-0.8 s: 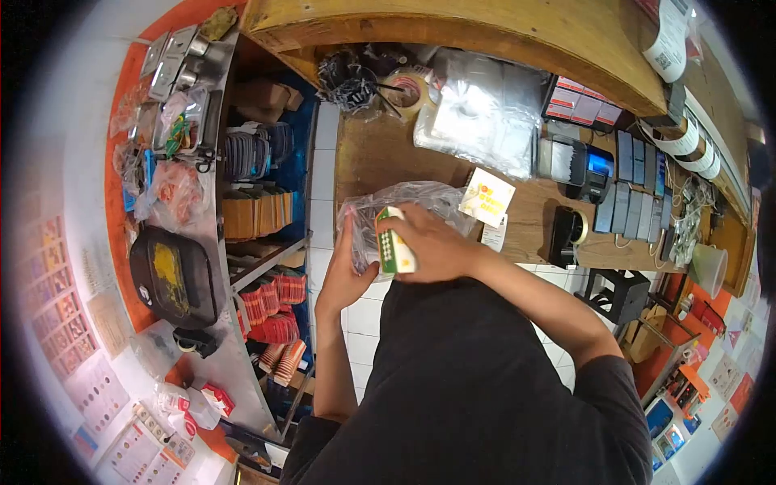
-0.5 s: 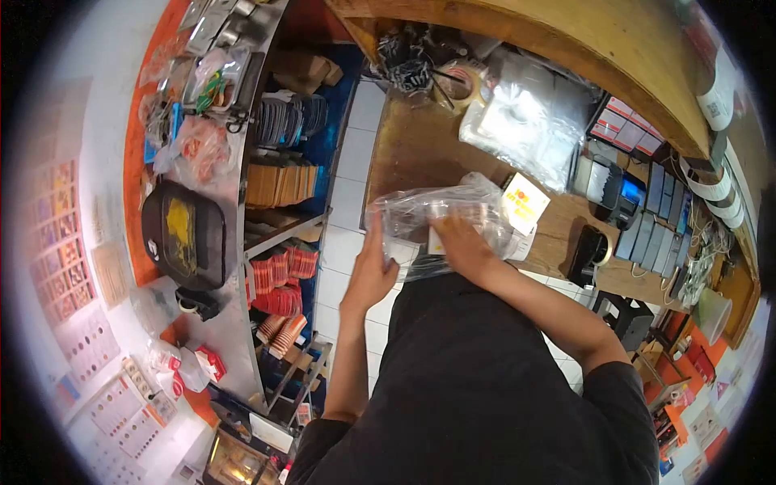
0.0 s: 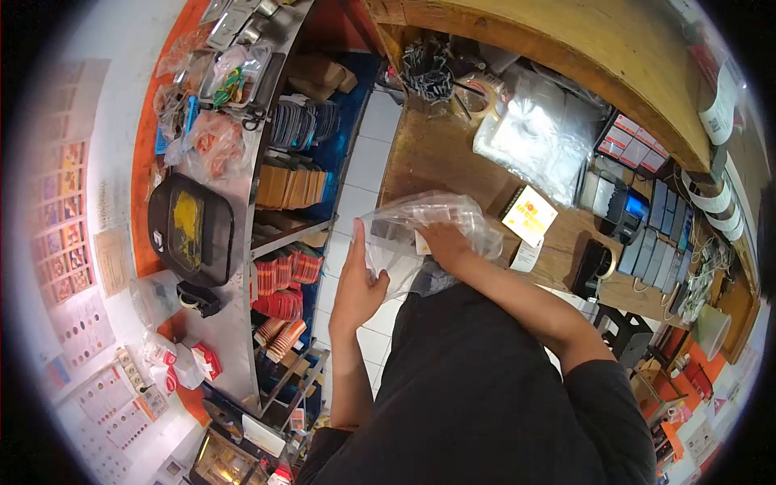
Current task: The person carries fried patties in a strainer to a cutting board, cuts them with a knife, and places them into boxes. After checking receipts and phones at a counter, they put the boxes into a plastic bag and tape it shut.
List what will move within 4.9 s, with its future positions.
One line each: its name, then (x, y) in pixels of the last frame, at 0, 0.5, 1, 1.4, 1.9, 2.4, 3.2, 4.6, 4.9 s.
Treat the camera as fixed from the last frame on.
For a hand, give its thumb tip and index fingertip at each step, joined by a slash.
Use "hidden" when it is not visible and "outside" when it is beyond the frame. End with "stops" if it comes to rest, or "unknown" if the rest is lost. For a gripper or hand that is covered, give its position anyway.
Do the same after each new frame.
clear plastic bag: (418, 230) (442, 242) (448, 235) (439, 245) (457, 243) (455, 243) (442, 254) (437, 251) (439, 238)
small white and yellow food box: (530, 216) (521, 215) (427, 257) (439, 237) (447, 235) (449, 234) (439, 255) (447, 244) (441, 237)
white paper receipt: (526, 256) (526, 256) (526, 256) (526, 256) (526, 256) (526, 263) (522, 296) (448, 258) hidden
left hand: (378, 268)/(360, 217) (390, 277)/(384, 226) (390, 272)/(392, 213) (378, 272)/(378, 218) (399, 272)/(392, 219) (390, 273)/(399, 245) (398, 285)/(391, 224) (415, 273)/(382, 206) (445, 265)/(427, 212)
right hand: (434, 247)/(417, 221) (522, 217)/(523, 184) (441, 280)/(419, 234) (468, 249)/(454, 220) (540, 157)/(544, 141) (518, 257)/(517, 232) (521, 272)/(526, 261) (488, 250)/(486, 211) (437, 247)/(440, 221)

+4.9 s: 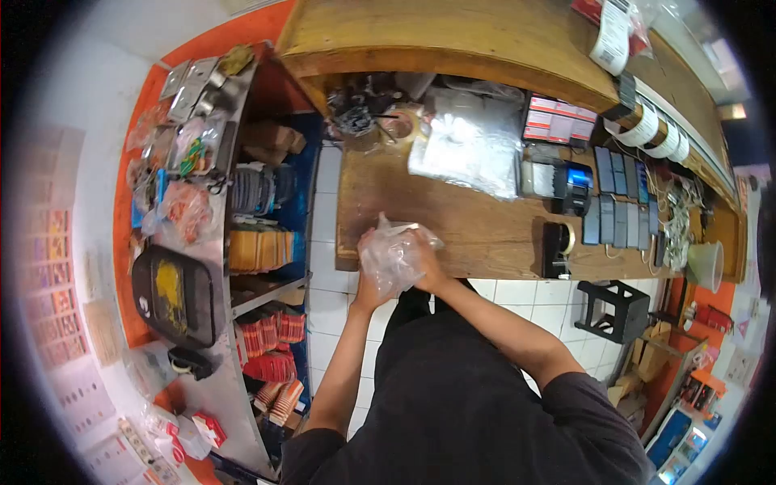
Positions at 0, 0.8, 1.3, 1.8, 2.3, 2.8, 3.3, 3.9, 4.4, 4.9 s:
clear plastic bag: (394, 256) (415, 235) (430, 232) (440, 248) (451, 250) (452, 250) (442, 238) (445, 239) (460, 240) (457, 234)
small white and yellow food box: (395, 255) (433, 232) (447, 236) (449, 232) (453, 228) (463, 237) (458, 248) (452, 238) (462, 244) (458, 239)
left hand: (407, 281)/(378, 235) (436, 226)/(429, 223) (428, 244)/(423, 223) (436, 253)/(433, 238) (457, 251)/(454, 235) (451, 252)/(450, 235) (456, 254)/(448, 237) (437, 248)/(429, 238) (445, 255)/(443, 245) (446, 254)/(445, 243)
right hand: (393, 264)/(391, 240) (540, 178)/(542, 178) (559, 168)/(559, 170) (535, 142)/(532, 141) (469, 238)/(465, 234) (472, 257)/(469, 252) (453, 254)/(448, 249) (448, 253)/(444, 239) (464, 262)/(461, 255) (461, 257)/(459, 252)

